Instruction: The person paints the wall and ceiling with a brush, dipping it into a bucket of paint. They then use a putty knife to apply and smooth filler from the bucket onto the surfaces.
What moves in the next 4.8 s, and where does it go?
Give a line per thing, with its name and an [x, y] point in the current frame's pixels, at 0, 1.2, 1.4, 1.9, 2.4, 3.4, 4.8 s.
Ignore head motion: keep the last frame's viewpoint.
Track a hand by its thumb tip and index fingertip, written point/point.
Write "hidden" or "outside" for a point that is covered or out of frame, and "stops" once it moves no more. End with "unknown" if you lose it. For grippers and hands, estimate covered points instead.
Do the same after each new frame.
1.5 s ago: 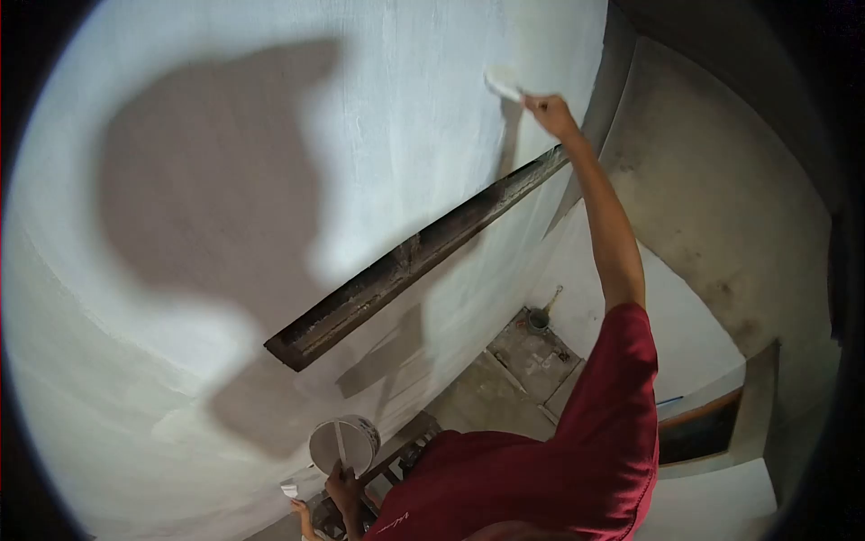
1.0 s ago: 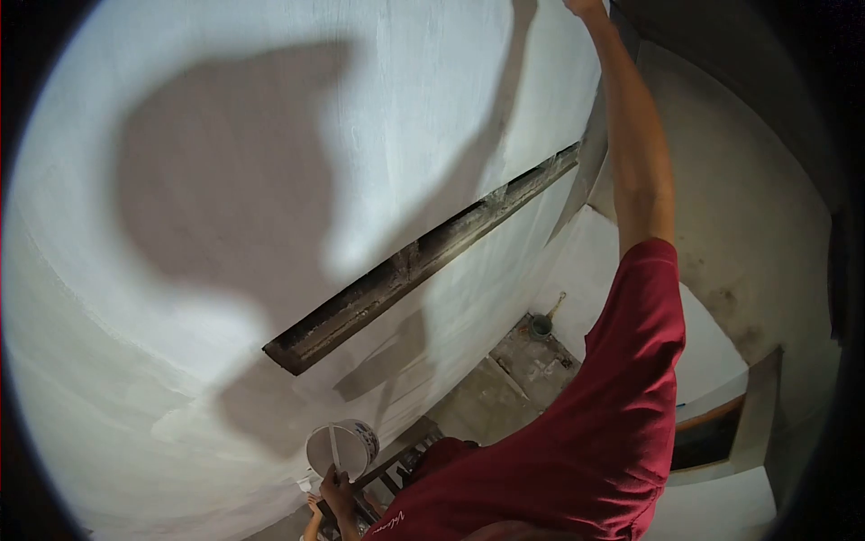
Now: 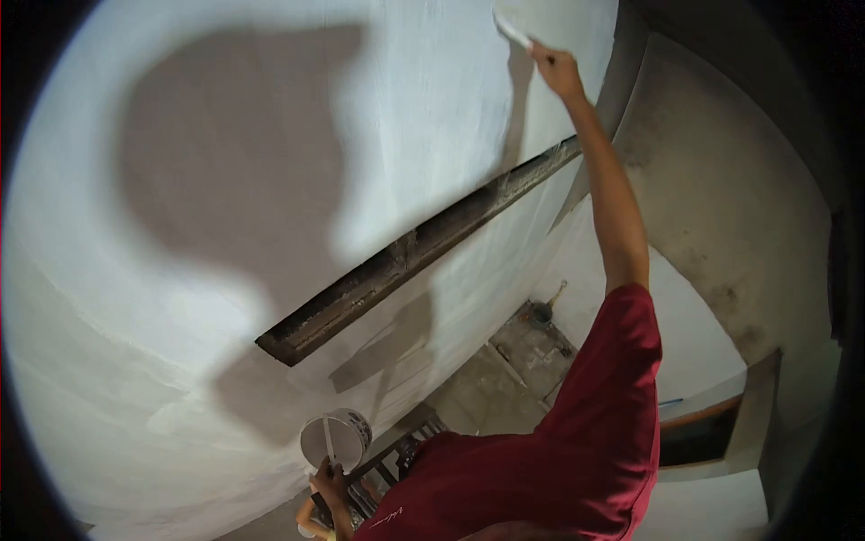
white paint brush: [516, 34] [501, 133] [499, 136] [494, 143] [499, 129] [507, 103] [367, 430]
small white paint bucket: [335, 441] [334, 442] [335, 443] [333, 444] [339, 436] [354, 417] [343, 429]
right hand: [529, 49]/[530, 37] [519, 138]/[517, 134] outside [510, 148]/[513, 150] unknown

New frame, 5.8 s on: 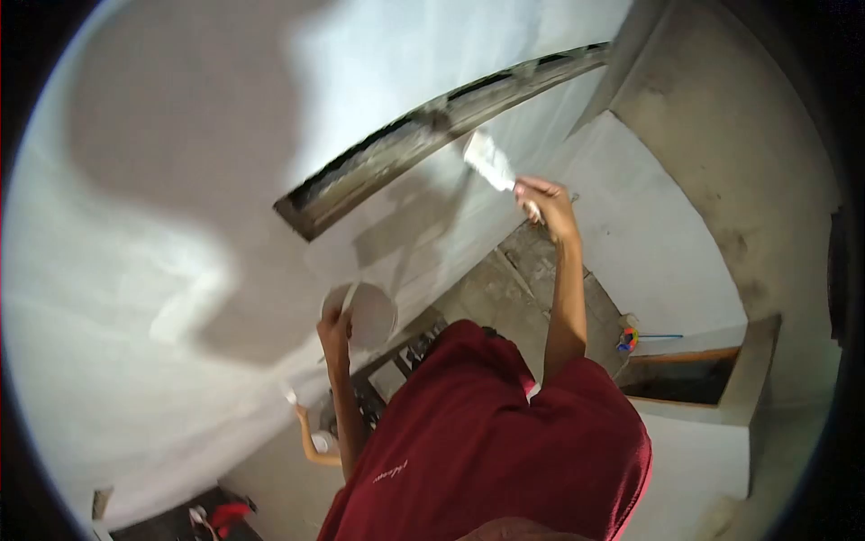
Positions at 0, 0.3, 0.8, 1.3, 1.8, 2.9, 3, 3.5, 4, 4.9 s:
white paint brush: [497, 170] [567, 74] [545, 52] [547, 49] [545, 9] [538, 78] [546, 32] [533, 21] outside [555, 45]
left hand: [348, 307]/[351, 312] [350, 329]/[348, 329] [363, 353]/[352, 345] stops
right hand: [519, 188]/[515, 182] [572, 93]/[570, 99] [556, 65]/[558, 71] [561, 54]/[561, 55] [559, 24]/[555, 19] [551, 75]/[552, 75] [558, 34]/[564, 37] [546, 35]/[545, 25] outside outside

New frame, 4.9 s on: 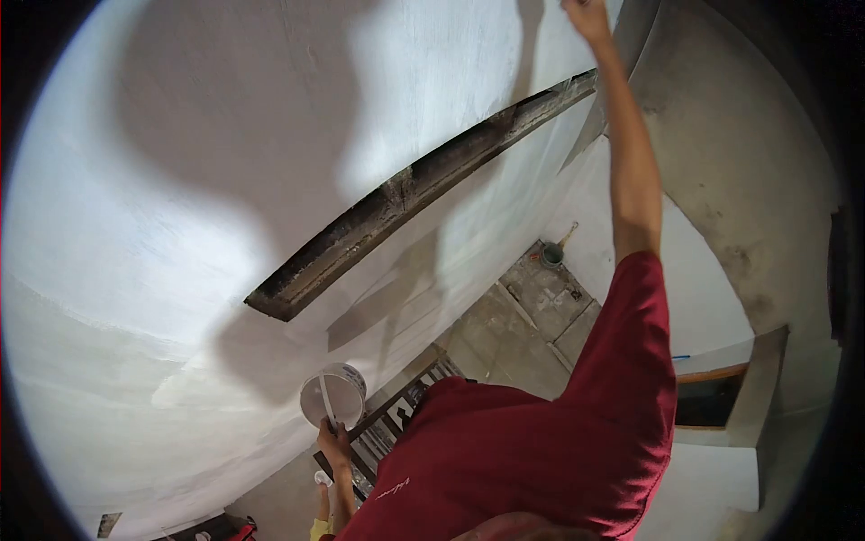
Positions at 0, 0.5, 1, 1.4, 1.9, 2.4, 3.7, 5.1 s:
white paint brush: [524, 95] [497, 144] [519, 63] [519, 82] [507, 83] [506, 103] [360, 333] [358, 380]
small white paint bucket: [333, 396] [334, 397] [334, 395] [337, 394] [335, 395] [335, 395] [316, 411] [310, 390]
left hand: [341, 423]/[331, 417] [342, 425]/[332, 418] [341, 423]/[333, 417] [342, 425]/[333, 418] [342, 425]/[333, 418] [341, 423]/[334, 419] [306, 402]/[312, 395] [301, 374]/[308, 367]
right hand: outside [516, 140]/[513, 134] [528, 78]/[530, 70] [536, 89]/[538, 86] [519, 98]/[518, 87] [516, 126]/[517, 115] [382, 343]/[379, 350] [375, 385]/[387, 373]

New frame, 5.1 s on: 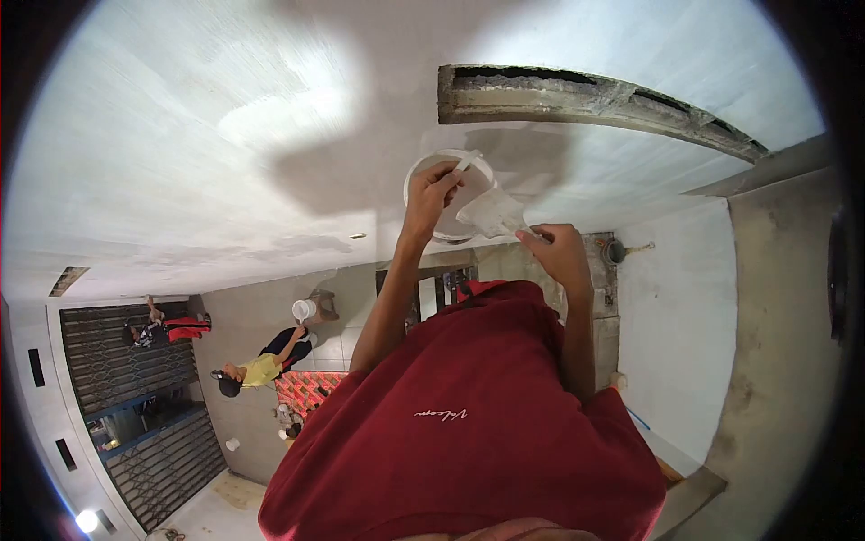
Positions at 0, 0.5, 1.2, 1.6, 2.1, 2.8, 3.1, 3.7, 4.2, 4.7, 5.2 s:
white paint brush: [503, 218] [593, 190] [671, 195] [737, 172] [743, 150] [743, 154] [739, 151] [739, 155] [738, 162] [734, 163] [748, 136]
small white paint bucket: [451, 196] [433, 228] [420, 228] [423, 226] [422, 228] [412, 233] [421, 238] stops
left hand: [458, 174]/[467, 172] [431, 232]/[430, 222] [417, 249]/[412, 234] [418, 261]/[415, 235] [408, 255]/[400, 237] [406, 262]/[399, 245] [414, 268]/[405, 248] stops
right hand: [523, 233]/[534, 231] [605, 219]/[598, 232] [662, 216]/[644, 204] [732, 192]/[719, 201] [735, 167]/[724, 170] [735, 169]/[723, 162] [733, 168]/[723, 164] [732, 173]/[722, 167] [731, 180]/[721, 178] [728, 183]/[718, 179] [749, 151]/[752, 152]

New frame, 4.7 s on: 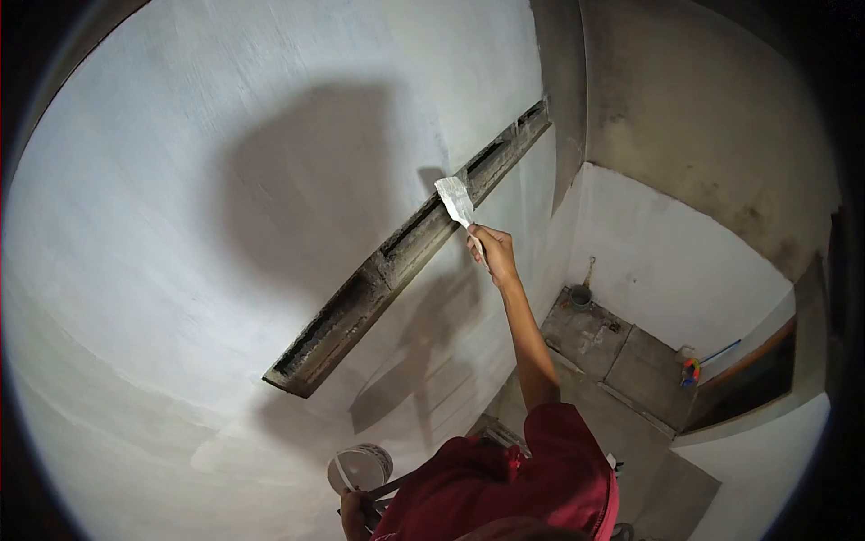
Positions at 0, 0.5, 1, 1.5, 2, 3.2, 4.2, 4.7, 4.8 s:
white paint brush: [459, 207] [461, 159] [453, 183] [449, 93] [454, 150] [448, 159] [468, 159] [456, 168] [462, 185]
right hand: [472, 227]/[466, 235] [469, 170]/[481, 159] [464, 189]/[471, 177] [456, 107]/[466, 99] [462, 148]/[474, 146] [453, 168]/[460, 158] [473, 174]/[479, 170] [465, 178]/[469, 170] [469, 191]/[474, 183]

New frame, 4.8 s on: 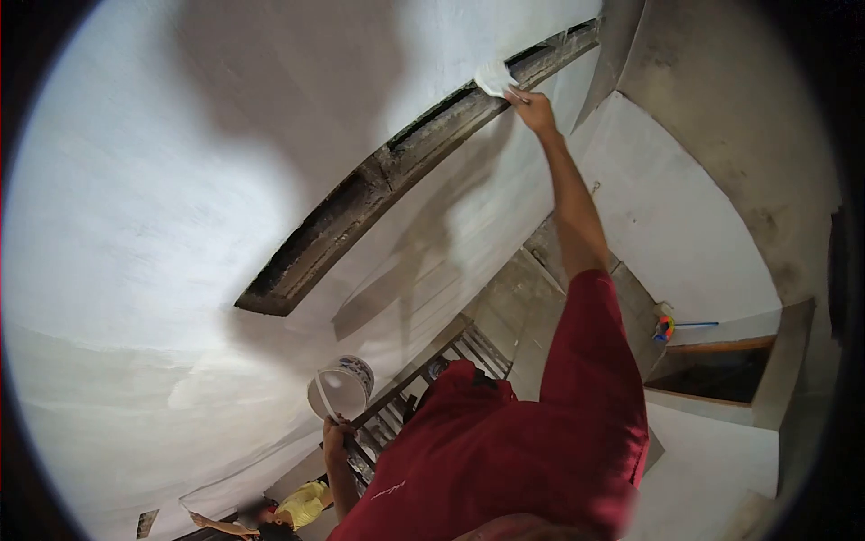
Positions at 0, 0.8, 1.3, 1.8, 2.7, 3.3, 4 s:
white paint brush: [499, 83] [481, 24] outside hidden hidden outside [455, 150]
small white paint bucket: [339, 390] [337, 391] [337, 396] [334, 397] [334, 398] [334, 399] [327, 407]
right hand: [507, 91]/[514, 84] [485, 44]/[495, 31] outside unknown

